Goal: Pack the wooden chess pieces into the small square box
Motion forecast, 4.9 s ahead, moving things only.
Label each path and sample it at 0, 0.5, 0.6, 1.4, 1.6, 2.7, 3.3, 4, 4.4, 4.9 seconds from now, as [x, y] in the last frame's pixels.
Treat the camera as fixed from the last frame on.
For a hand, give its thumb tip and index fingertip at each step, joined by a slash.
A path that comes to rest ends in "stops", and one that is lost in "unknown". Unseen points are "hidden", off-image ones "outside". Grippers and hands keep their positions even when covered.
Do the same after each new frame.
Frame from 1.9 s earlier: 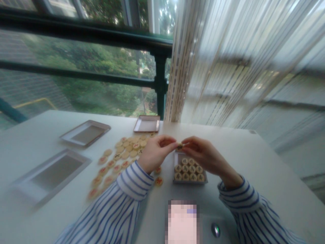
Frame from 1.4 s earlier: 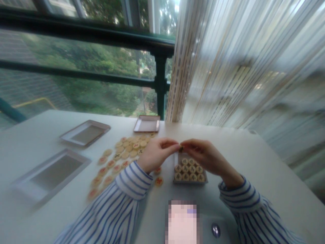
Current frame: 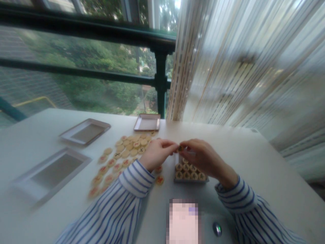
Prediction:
round wooden chess piece: [180, 148] [178, 150] [179, 152] [178, 159] stops
left hand: [179, 146]/[179, 150] [176, 147]/[177, 148] [176, 147]/[177, 147] [176, 148]/[176, 148] [177, 148]/[175, 148] [176, 148]/[175, 146] stops
right hand: [181, 154]/[179, 149] [182, 156]/[180, 154] [182, 157]/[180, 154] [180, 161]/[181, 160] [180, 161]/[181, 160] [182, 161]/[182, 163] [183, 162]/[182, 164] [184, 159]/[184, 159] [183, 161]/[181, 162] [183, 162]/[180, 162]

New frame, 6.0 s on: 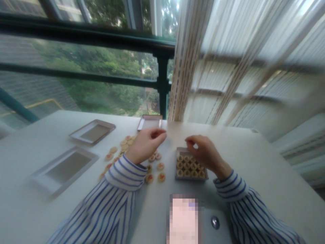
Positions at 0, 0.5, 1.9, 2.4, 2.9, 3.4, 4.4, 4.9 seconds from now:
round wooden chess piece: hidden [128, 188] [128, 188] [128, 189] [130, 189] [129, 188] [128, 181] [135, 178]
left hand: [167, 135]/[167, 134] [152, 140]/[152, 137] [121, 194]/[131, 186] [120, 197]/[133, 186] [125, 197]/[135, 182] [126, 195]/[135, 183] [125, 186]/[130, 175] [133, 183]/[137, 173]
right hand: [188, 144]/[185, 143] [187, 146]/[183, 144] [161, 169]/[158, 168] [158, 171]/[155, 171] [156, 173]/[154, 172] [156, 173]/[154, 173] [164, 172]/[160, 171] [178, 170]/[174, 168]

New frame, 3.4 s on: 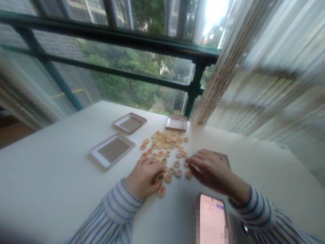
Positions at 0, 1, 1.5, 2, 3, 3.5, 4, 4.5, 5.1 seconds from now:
round wooden chess piece: [161, 176] [163, 169] [171, 167] [188, 166] [210, 151] [212, 144] [214, 147] [215, 146] [217, 143]
left hand: [159, 181]/[166, 172] [161, 173]/[165, 164] [169, 172]/[174, 164] [186, 169]/[191, 161] [209, 154]/[213, 147] [213, 147]/[217, 141] [214, 149]/[217, 143] [214, 151]/[216, 142] [217, 146]/[214, 142]
right hand: [191, 167]/[187, 167] [198, 167]/[193, 166] [213, 168]/[207, 166] [223, 165]/[217, 161] [229, 158]/[227, 158] [229, 153]/[225, 154] [220, 146]/[217, 147] [220, 147]/[217, 146] [222, 143]/[220, 143]

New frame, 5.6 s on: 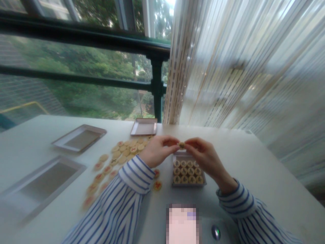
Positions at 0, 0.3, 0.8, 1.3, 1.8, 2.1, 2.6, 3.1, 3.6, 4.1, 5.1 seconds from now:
round wooden chess piece: [182, 145] [181, 145] [180, 146] [181, 146] [180, 145] [180, 146] [180, 149] [181, 148] [179, 154] [178, 157] [178, 158]
left hand: [181, 148]/[180, 144] [180, 147]/[180, 144] [179, 147]/[180, 144] [180, 146]/[182, 144] [180, 146]/[180, 145] [180, 148]/[180, 145] [180, 150]/[180, 148] [175, 147]/[174, 144] [172, 148]/[172, 146] [173, 150]/[172, 149] [174, 151]/[173, 150]
right hand: [185, 147]/[184, 146] [184, 147]/[183, 146] [185, 147]/[183, 147] [184, 147]/[182, 146] [184, 150]/[181, 146] [183, 154]/[180, 146] [180, 156]/[179, 149] [182, 154]/[182, 148] [180, 158]/[181, 156] [180, 157]/[183, 159] [181, 158]/[183, 159]

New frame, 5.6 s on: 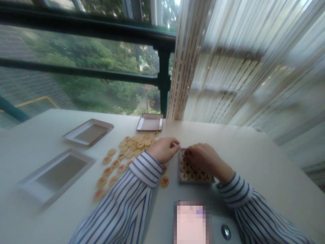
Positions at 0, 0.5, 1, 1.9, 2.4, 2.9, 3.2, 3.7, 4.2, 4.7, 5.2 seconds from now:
left hand: [181, 147]/[180, 145] [181, 147]/[180, 146] [181, 147]/[180, 146] [181, 147]/[180, 146] [181, 147]/[180, 146] [180, 147]/[179, 145] [179, 144]/[179, 144] [179, 145]/[178, 146] [176, 176]/[177, 173] [179, 182]/[181, 180] [178, 181]/[182, 182]
right hand: [189, 155]/[190, 156] [189, 154]/[189, 156] [188, 155]/[188, 156] [187, 155]/[187, 157] [188, 155]/[186, 155] [192, 151]/[192, 153] [197, 149]/[197, 150] [213, 163]/[209, 158] [215, 171]/[210, 164] [215, 174]/[208, 166] [214, 174]/[207, 166]

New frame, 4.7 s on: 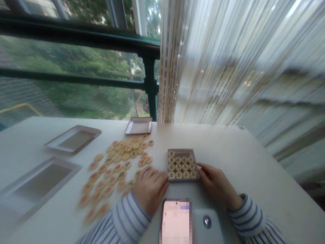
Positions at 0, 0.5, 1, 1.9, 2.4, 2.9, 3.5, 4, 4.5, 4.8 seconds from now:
round wooden chess piece: [131, 184] [131, 184] [131, 184] [131, 184] [131, 184] [131, 184] [134, 185] [132, 183] [134, 177] [136, 177]
left hand: [166, 182]/[169, 179] [165, 181]/[170, 181] [165, 181]/[169, 182] [148, 171]/[150, 167] [128, 174]/[130, 168] [132, 188]/[133, 182] [133, 188]/[135, 182] [133, 183]/[134, 179] [136, 182]/[135, 175] [140, 180]/[140, 175]
right hand: [200, 171]/[195, 165] [199, 172]/[194, 165] [199, 172]/[195, 165] [202, 168]/[200, 164] [198, 165]/[196, 160] [169, 172]/[165, 169] [153, 181]/[150, 179] [156, 181]/[151, 175] [167, 177]/[162, 171] [175, 177]/[169, 170]

